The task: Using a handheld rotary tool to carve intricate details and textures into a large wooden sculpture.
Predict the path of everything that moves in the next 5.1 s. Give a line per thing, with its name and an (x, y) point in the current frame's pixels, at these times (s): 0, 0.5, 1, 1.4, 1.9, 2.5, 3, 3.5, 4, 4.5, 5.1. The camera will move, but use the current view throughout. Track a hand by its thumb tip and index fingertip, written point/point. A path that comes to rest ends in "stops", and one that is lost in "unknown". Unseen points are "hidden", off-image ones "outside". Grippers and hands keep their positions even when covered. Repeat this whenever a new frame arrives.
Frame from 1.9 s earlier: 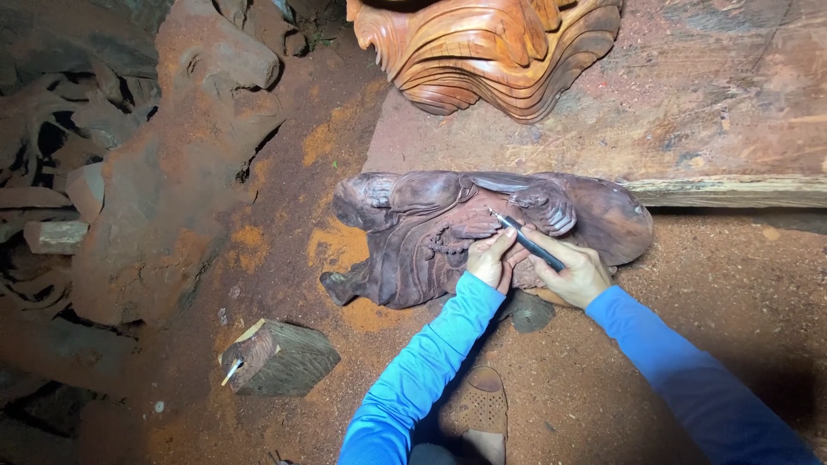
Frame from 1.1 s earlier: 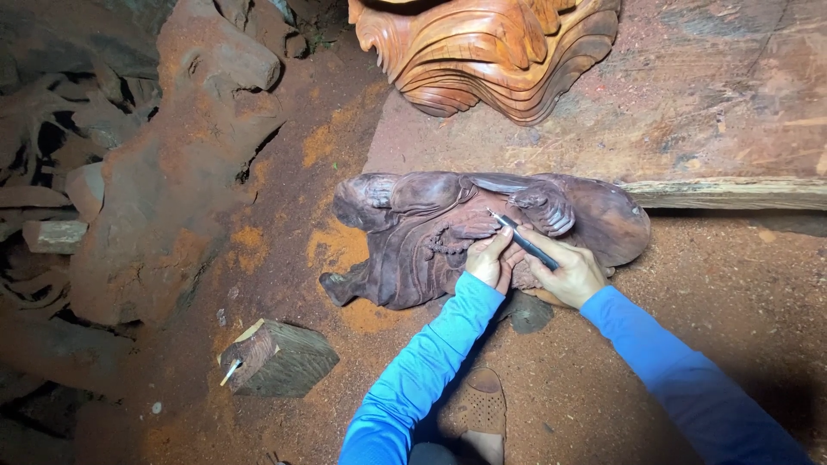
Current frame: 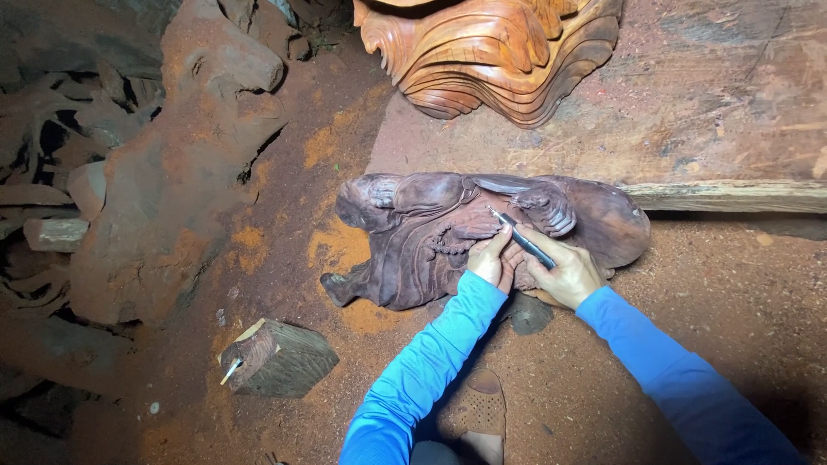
black handheld rotary carving tool: (526, 242) (530, 246) (530, 246) (533, 246) (543, 274) (475, 208) (472, 215) (498, 280) (536, 319) (560, 268) (545, 250)
left hand: (508, 225)/(515, 234) (511, 226)/(517, 232) (512, 227)/(520, 230) (515, 228)/(521, 229) (527, 250)/(531, 252) (490, 217)/(502, 202) (487, 224)/(496, 215) (487, 274)/(502, 262) (523, 308)/(526, 305) (542, 256)/(534, 252) (529, 237)/(530, 241)
right hand: (529, 261)/(520, 233) (530, 261)/(522, 235) (530, 261)/(524, 236) (532, 260)/(526, 237) (545, 298)/(537, 259) (482, 233)/(471, 209) (476, 238)/(469, 215) (505, 311)/(485, 265) (530, 344)/(521, 300) (555, 283)/(559, 250) (551, 264)/(547, 242)

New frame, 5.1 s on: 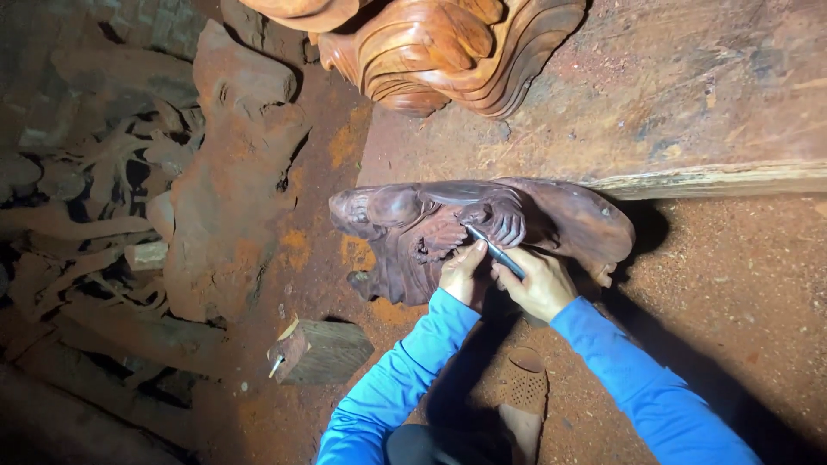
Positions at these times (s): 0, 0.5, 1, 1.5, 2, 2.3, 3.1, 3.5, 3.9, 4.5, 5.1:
right hand: (502, 271)/(495, 249) (497, 270)/(491, 246) (499, 269)/(494, 246) (492, 267)/(488, 247) (494, 265)/(487, 238) (497, 265)/(490, 238) (492, 264)/(487, 237) (496, 267)/(490, 232) (502, 266)/(491, 238) (502, 263)/(497, 250) (494, 261)/(497, 259)

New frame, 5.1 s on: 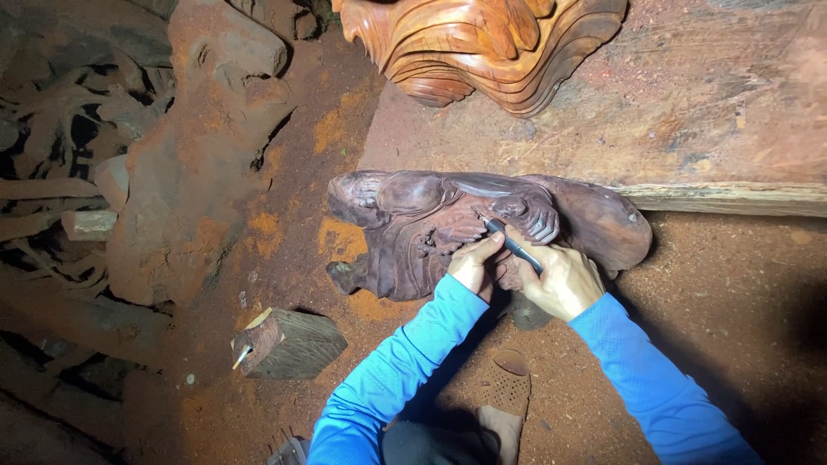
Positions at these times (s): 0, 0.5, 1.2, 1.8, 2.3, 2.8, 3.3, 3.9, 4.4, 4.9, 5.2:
right hand: (516, 265)/(516, 264) (517, 266)/(520, 265) (521, 268)/(515, 246) (522, 268)/(515, 240) (527, 272)/(517, 241) (522, 270)/(510, 240) (525, 275)/(515, 241) (519, 270)/(508, 236) (520, 270)/(509, 238) (525, 274)/(514, 241) (525, 277)/(515, 242)

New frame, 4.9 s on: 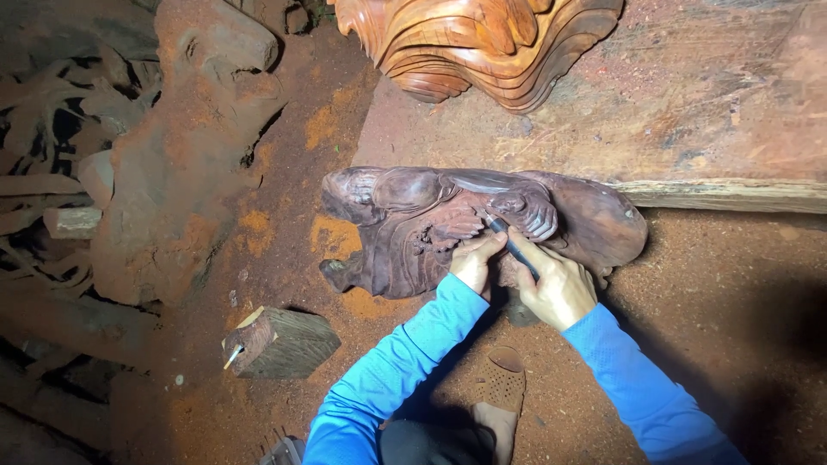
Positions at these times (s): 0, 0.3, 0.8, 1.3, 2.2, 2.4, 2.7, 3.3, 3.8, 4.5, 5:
black handheld rotary carving tool: (513, 247) (513, 248) (518, 261) (508, 253) (526, 267) (515, 251) (515, 249) (515, 252) (514, 248) (518, 249) (524, 247)
left hand: (507, 230)/(506, 234) (507, 233)/(506, 235) (508, 246)/(504, 242) (501, 236)/(501, 238) (516, 250)/(515, 252) (506, 231)/(504, 230) (504, 227)/(503, 227) (504, 232)/(503, 233) (502, 229)/(501, 230) (501, 234)/(501, 235) (507, 230)/(508, 232)
right hand: (522, 267)/(510, 234) (521, 271)/(511, 236) (520, 283)/(514, 241) (512, 276)/(501, 238) (518, 288)/(518, 249) (504, 268)/(502, 230) (504, 268)/(501, 230) (504, 270)/(499, 231) (504, 272)/(499, 233) (516, 275)/(503, 240) (519, 271)/(508, 236)

